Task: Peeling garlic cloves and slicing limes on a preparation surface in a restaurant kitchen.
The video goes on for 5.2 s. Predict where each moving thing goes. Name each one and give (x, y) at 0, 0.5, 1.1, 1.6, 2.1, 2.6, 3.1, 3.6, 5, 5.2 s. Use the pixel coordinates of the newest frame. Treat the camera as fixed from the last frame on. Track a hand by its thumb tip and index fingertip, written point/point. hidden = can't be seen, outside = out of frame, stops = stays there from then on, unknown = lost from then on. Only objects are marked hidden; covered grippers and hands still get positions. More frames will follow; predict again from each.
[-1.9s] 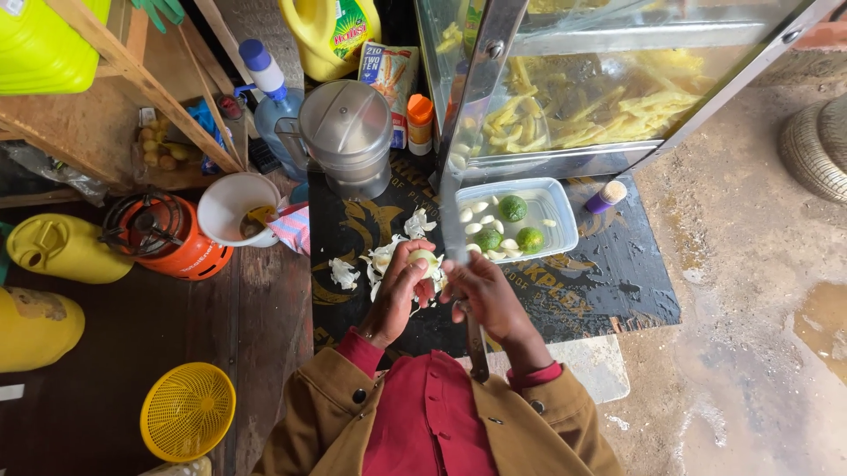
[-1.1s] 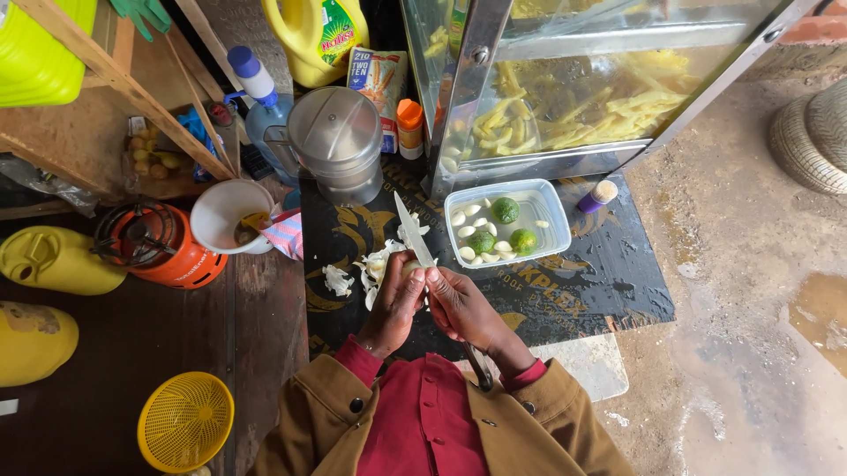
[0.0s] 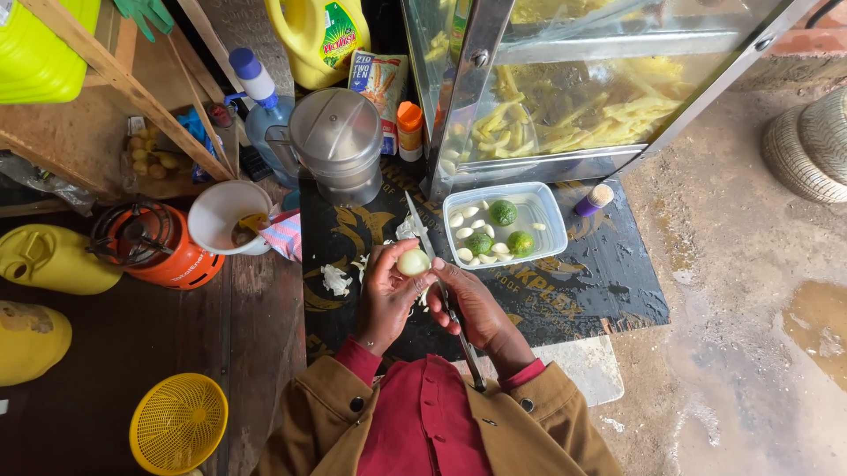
large kitchen knife: (441, 284) (450, 278) (450, 270) (449, 270) (444, 272) (443, 270) (450, 267) (446, 273) (445, 265) (446, 266)
small white onion: (413, 262) (428, 263) (424, 263) (423, 265) (419, 268) (407, 258) (418, 265) (422, 276) (409, 262) (413, 264)
left hand: (431, 275)/(411, 242) (435, 281)/(424, 242) (428, 279)/(423, 241) (424, 281)/(420, 248) (422, 283)/(416, 253) (421, 273)/(404, 244) (423, 278)/(420, 245) (421, 286)/(425, 255) (415, 261)/(410, 242) (412, 253)/(414, 241)
right hand: (434, 255)/(425, 281) (441, 272)/(433, 268) (437, 271)/(439, 280) (432, 274)/(439, 289) (434, 268)/(439, 297) (428, 269)/(440, 298) (439, 265)/(442, 288) (432, 276)/(440, 300) (446, 285)/(444, 273) (428, 274)/(433, 272)

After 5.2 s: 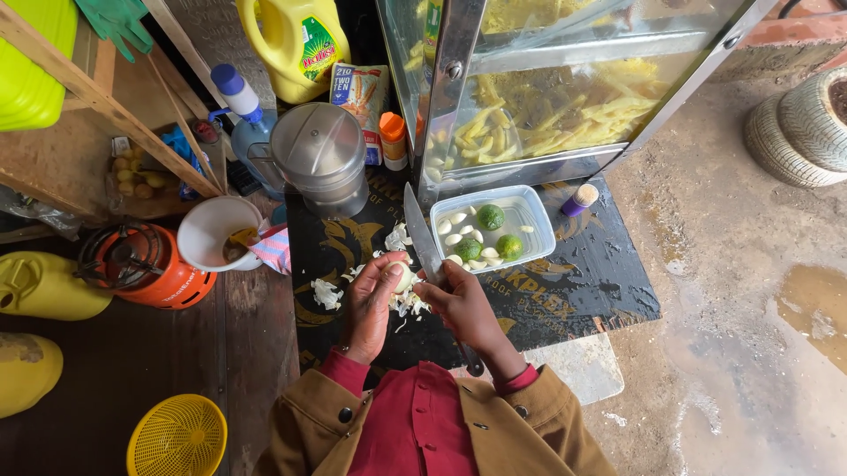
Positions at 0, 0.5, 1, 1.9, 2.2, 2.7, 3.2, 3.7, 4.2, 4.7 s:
large kitchen knife: (434, 275) (417, 283) (442, 275) (438, 281) (436, 280) (440, 270) (465, 267) (505, 267) (443, 276) (436, 290)
small white onion: (400, 276) (393, 282) (414, 275) (409, 278) (407, 280) (398, 280) (395, 275) (455, 230) stops
left hand: (398, 265)/(401, 252) (388, 262)/(398, 261) (414, 290)/(408, 254) (422, 295)/(407, 262) (420, 295)/(406, 262) (410, 289)/(402, 261) (406, 274)/(401, 262) (414, 219)/(410, 207) (390, 262)/(362, 236) (307, 237)/(342, 217)
right hand: (416, 285)/(421, 282) (388, 300)/(402, 275) (433, 263)/(425, 271) (424, 285)/(433, 297) (420, 290)/(434, 304) (446, 256)/(437, 297) (447, 271)/(457, 286) (483, 261)/(488, 280) (425, 284)/(436, 293) (434, 290)/(444, 309)

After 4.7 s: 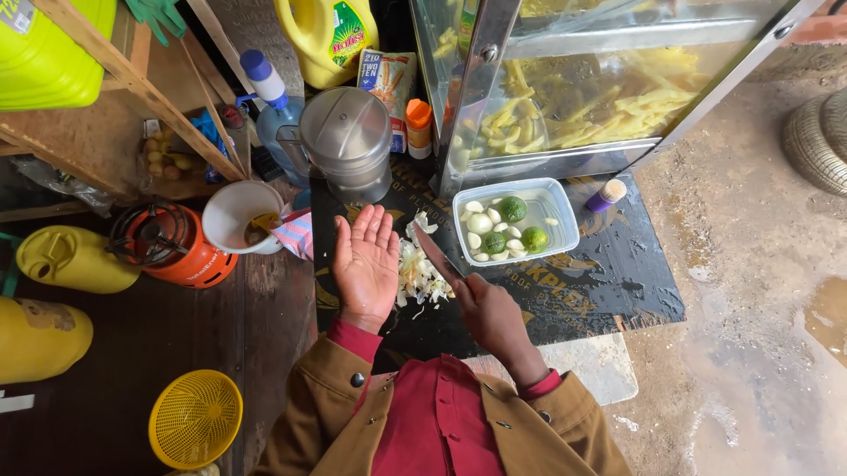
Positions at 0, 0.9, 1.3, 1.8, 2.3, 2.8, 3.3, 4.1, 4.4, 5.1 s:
large kitchen knife: (458, 280) (470, 301) (469, 325) (465, 332) (508, 311) (509, 315) (538, 296) stops
left hand: (335, 221)/(368, 203) (364, 261)/(363, 246) (347, 267)/(354, 259) (360, 269)/(360, 257) (355, 269)/(358, 260) (359, 270)/(364, 263) (369, 273)/(373, 268) (492, 238)/(496, 215) (516, 227)/(503, 206) (494, 228)/(485, 218)
right hand: (456, 281)/(465, 300) (464, 311)/(470, 320) (441, 326)/(450, 329) (453, 331)/(454, 336) (516, 325)/(508, 315) (511, 318)/(495, 305) (540, 285)/(535, 271) (510, 214)/(518, 213) (524, 221)/(536, 208) (531, 219)/(533, 208)

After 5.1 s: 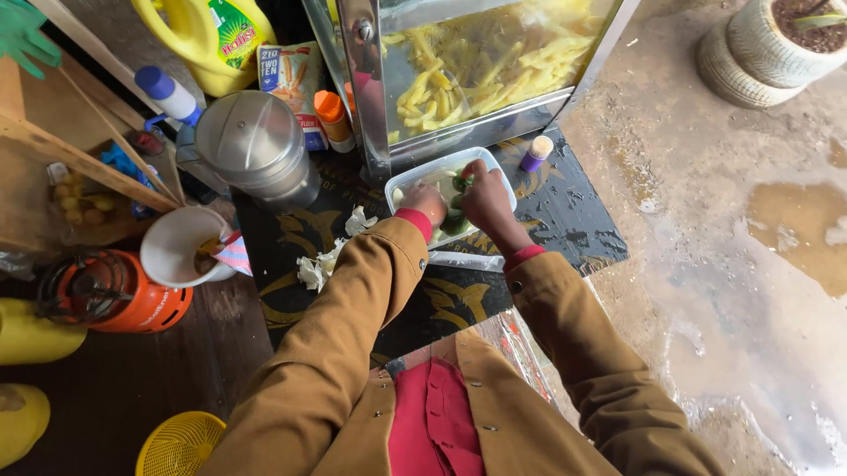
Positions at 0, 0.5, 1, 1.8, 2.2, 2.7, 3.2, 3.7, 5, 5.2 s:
left hand: (435, 205)/(426, 196) (445, 188)/(440, 197) (439, 203)/(436, 189) (434, 228)/(435, 215) (433, 209)/(428, 211) (435, 200)/(430, 187) (438, 210)/(430, 197) (436, 218)/(429, 204) (449, 220)/(448, 205) (455, 216)/(454, 200)
right hand: (465, 188)/(466, 177) (467, 195)/(458, 188) (454, 197)/(451, 199) (469, 214)/(463, 195) (481, 193)/(482, 171) (443, 205)/(454, 189) (452, 221)/(456, 225) (467, 226)/(470, 223) (459, 170)/(465, 197) (461, 172)/(468, 197)

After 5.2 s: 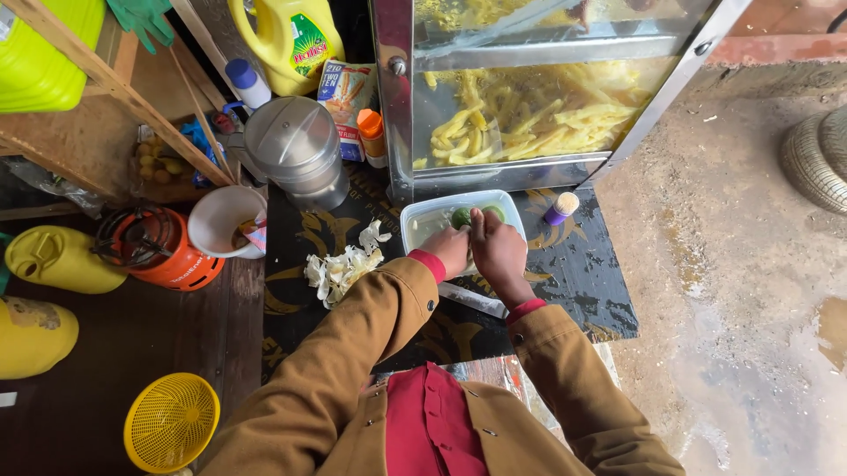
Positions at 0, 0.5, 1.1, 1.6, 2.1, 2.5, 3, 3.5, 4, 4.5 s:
bunch of peeled garlic cloves: hidden hidden hidden hidden hidden hidden (447, 260) (450, 248) (453, 236) (447, 257)
left hand: (463, 251)/(468, 236) (460, 251)/(456, 248) (460, 271)/(461, 248) (443, 251)/(439, 234) (437, 253)/(440, 232) (446, 231)/(442, 237) (442, 234)/(451, 241) (445, 221)/(449, 233) (455, 209)/(457, 220) (437, 238)/(452, 233)
right hand: (474, 210)/(478, 236) (475, 214)/(476, 216) (455, 265)/(460, 252) (454, 248)/(449, 244) (454, 257)/(454, 246) (465, 255)/(463, 254) (443, 273)/(442, 251) (448, 253)/(449, 246) (453, 223)/(456, 237) (453, 265)/(440, 242)

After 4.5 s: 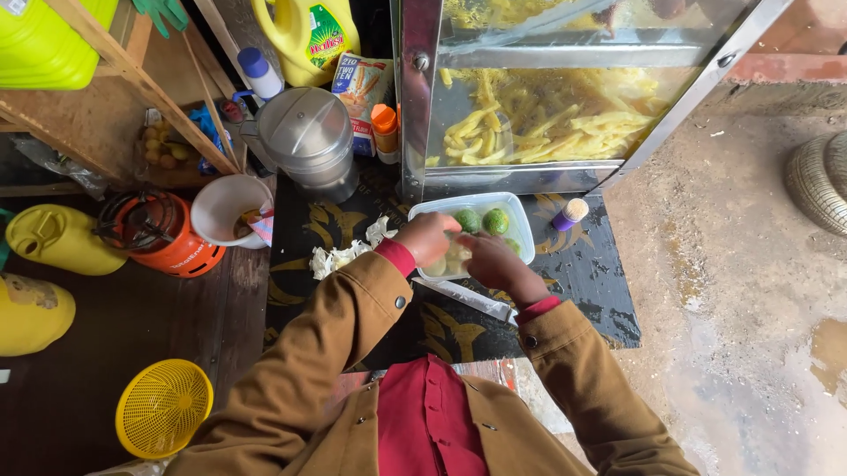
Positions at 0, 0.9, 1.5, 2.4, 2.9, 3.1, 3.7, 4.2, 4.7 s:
bunch of peeled garlic cloves: (454, 257) (469, 233) (452, 253) (467, 251) (455, 253) (460, 257) (492, 223) (467, 237) (452, 235)
left hand: (444, 237)/(459, 233) (450, 236)/(459, 236) (458, 230)/(451, 221) (456, 201)/(456, 211) (450, 260)/(454, 231) (449, 264)/(456, 232) (478, 229)/(478, 224) (445, 205)/(468, 208) (444, 211)/(458, 210)
right hand: (460, 264)/(448, 241) (477, 242)/(466, 227) (466, 262)/(455, 239) (479, 187)/(473, 216) (456, 266)/(443, 243) (466, 264)/(456, 250) (502, 189)/(482, 204) (492, 201)/(470, 199) (490, 209)/(479, 182)

